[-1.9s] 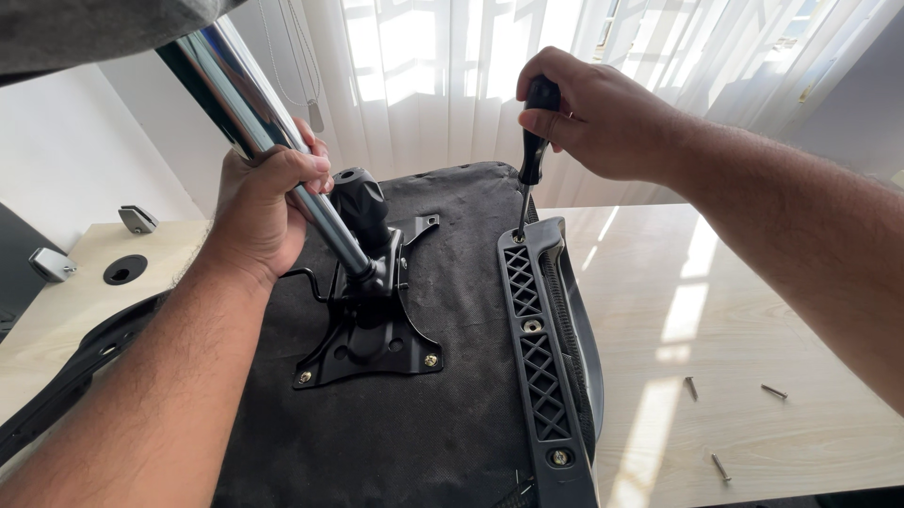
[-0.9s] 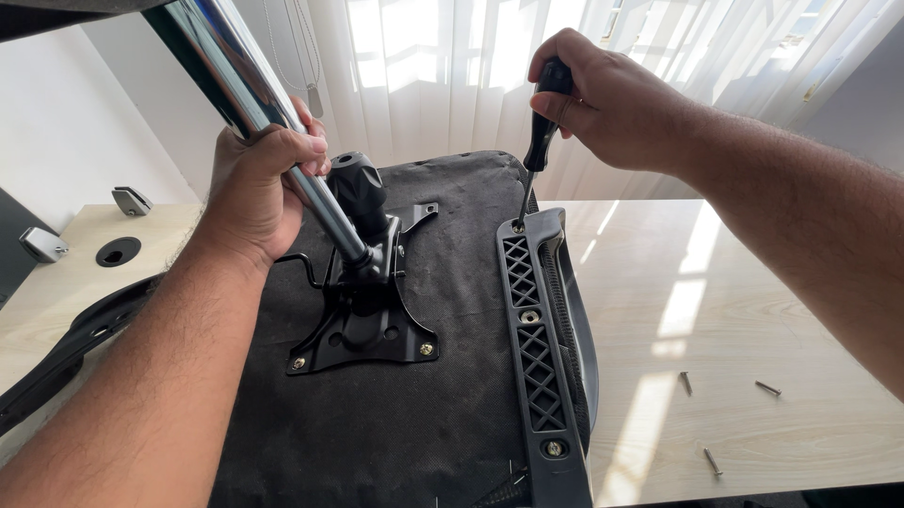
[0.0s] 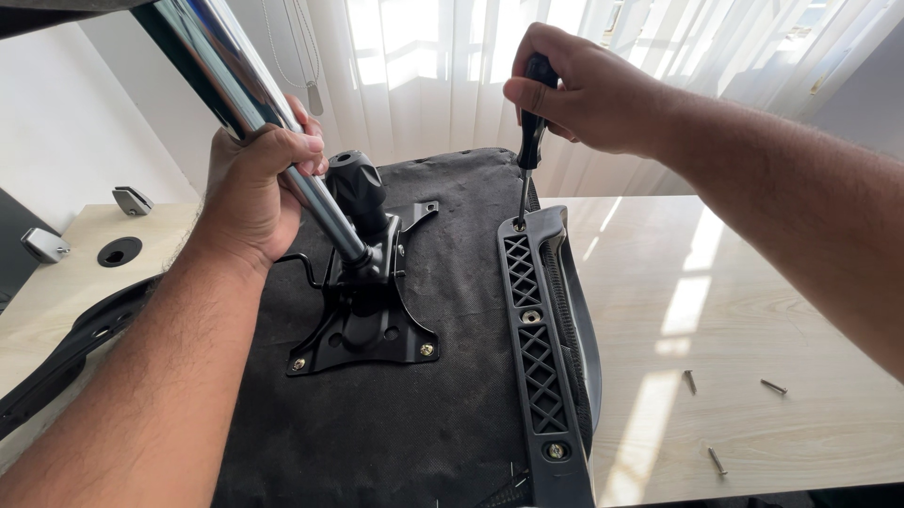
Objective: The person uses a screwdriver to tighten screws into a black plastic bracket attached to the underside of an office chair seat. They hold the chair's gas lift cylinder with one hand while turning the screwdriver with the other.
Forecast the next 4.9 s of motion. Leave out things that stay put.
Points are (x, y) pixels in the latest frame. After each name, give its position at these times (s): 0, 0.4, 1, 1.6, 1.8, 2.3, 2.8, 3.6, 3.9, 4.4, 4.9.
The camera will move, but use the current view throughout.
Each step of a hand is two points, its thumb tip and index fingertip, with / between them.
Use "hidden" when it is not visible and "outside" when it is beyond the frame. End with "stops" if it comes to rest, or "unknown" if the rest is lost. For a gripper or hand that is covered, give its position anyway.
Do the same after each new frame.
right hand: (507, 90)/(528, 87) (511, 96)/(524, 94) (529, 97)/(532, 66) (547, 63)/(523, 68) (559, 43)/(536, 60) (537, 52)/(521, 69) (560, 35)/(528, 71) (559, 34)/(505, 73) (524, 48)/(523, 69) (546, 45)/(515, 71) (544, 39)/(538, 64)

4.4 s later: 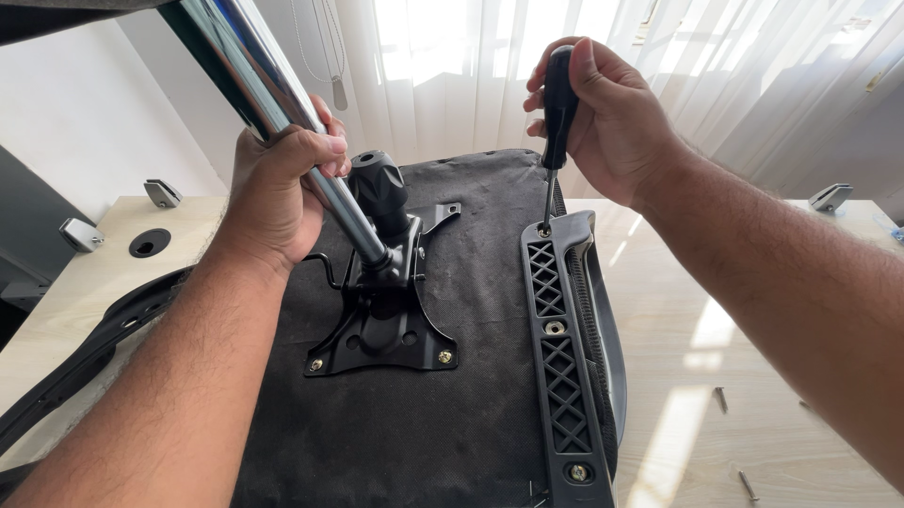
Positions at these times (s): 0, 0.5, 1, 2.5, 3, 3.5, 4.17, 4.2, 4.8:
right hand: (582, 41)/(547, 69) (580, 34)/(571, 61) (614, 30)/(568, 59) (576, 35)/(554, 62) (582, 39)/(582, 48) (591, 32)/(557, 57) (578, 44)/(547, 60) (578, 42)/(545, 62) (568, 44)/(570, 58)

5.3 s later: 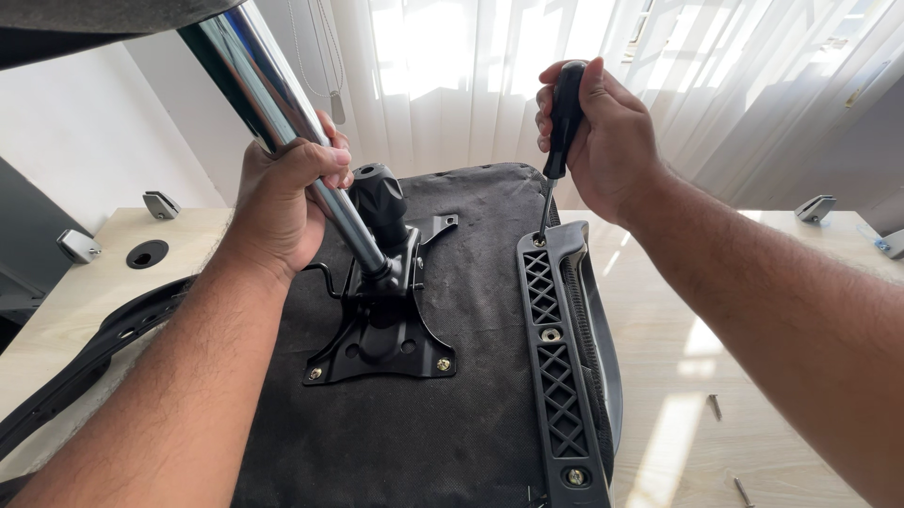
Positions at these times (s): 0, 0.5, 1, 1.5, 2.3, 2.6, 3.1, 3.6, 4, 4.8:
black-handled screwdriver: (558, 150) (554, 149) (554, 150) (554, 150) (565, 150) (570, 149) (587, 163) (601, 165) (579, 162) (557, 158)
right hand: (601, 53)/(554, 74) (589, 53)/(553, 73) (576, 54)/(562, 76) (551, 66)/(561, 70) (605, 49)/(566, 72) (589, 59)/(593, 80) (595, 107)/(608, 102) (607, 140)/(634, 136) (589, 142)/(592, 126) (556, 138)/(554, 114)

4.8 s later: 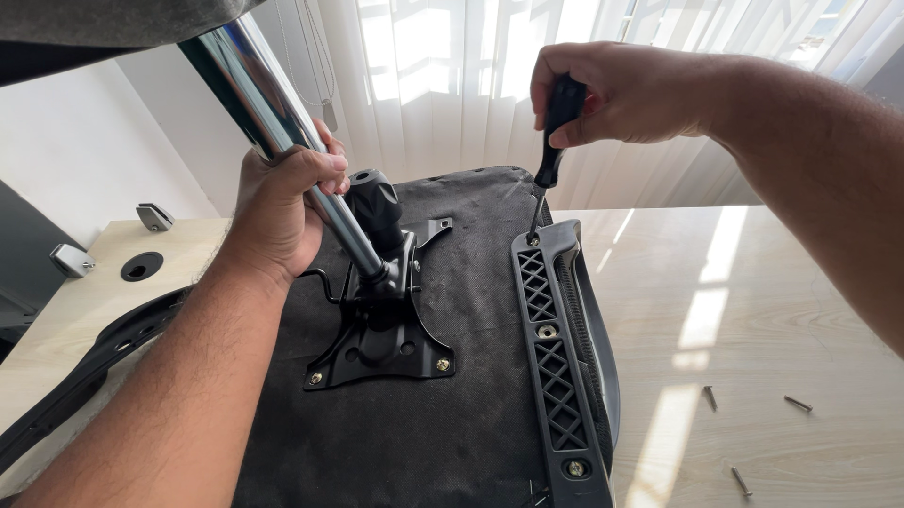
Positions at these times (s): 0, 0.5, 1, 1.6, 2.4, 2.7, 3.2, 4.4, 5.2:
right hand: (549, 139)/(547, 116) (546, 119)/(550, 101) (541, 123)/(545, 107) (532, 123)/(534, 99) (544, 114)/(550, 82) (545, 109)/(553, 77) (538, 112)/(545, 83) (539, 112)/(546, 83) (531, 102)/(515, 94)

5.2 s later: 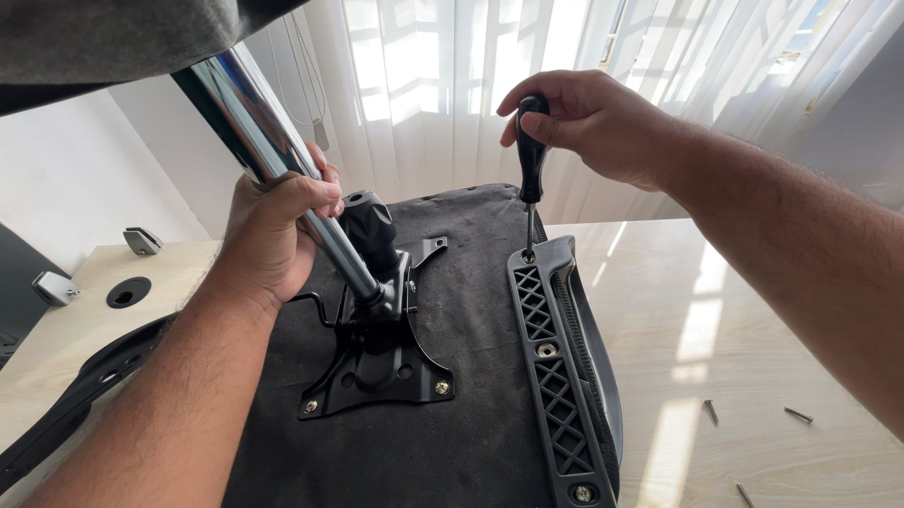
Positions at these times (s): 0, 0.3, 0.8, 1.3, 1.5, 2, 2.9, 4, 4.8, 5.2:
right hand: (519, 124)/(503, 115) (524, 128)/(522, 105) (520, 119)/(528, 97) (529, 126)/(544, 95) (528, 114)/(542, 88) (532, 114)/(525, 88) (520, 128)/(521, 93) (536, 125)/(532, 89) (522, 130)/(519, 91) (525, 130)/(538, 82)

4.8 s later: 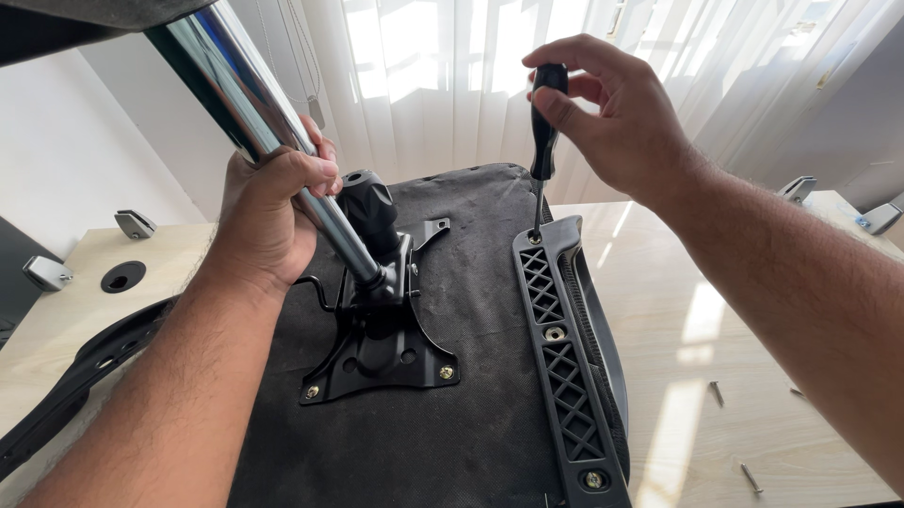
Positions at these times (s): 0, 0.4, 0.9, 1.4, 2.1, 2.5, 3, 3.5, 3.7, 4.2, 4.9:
right hand: (533, 105)/(530, 62) (536, 105)/(550, 53) (537, 110)/(544, 63) (527, 112)/(519, 67) (515, 107)/(522, 71) (530, 95)/(517, 71) (531, 96)/(547, 36) (542, 85)/(527, 63) (523, 113)/(535, 68) (520, 116)/(526, 70) (527, 110)/(539, 65)

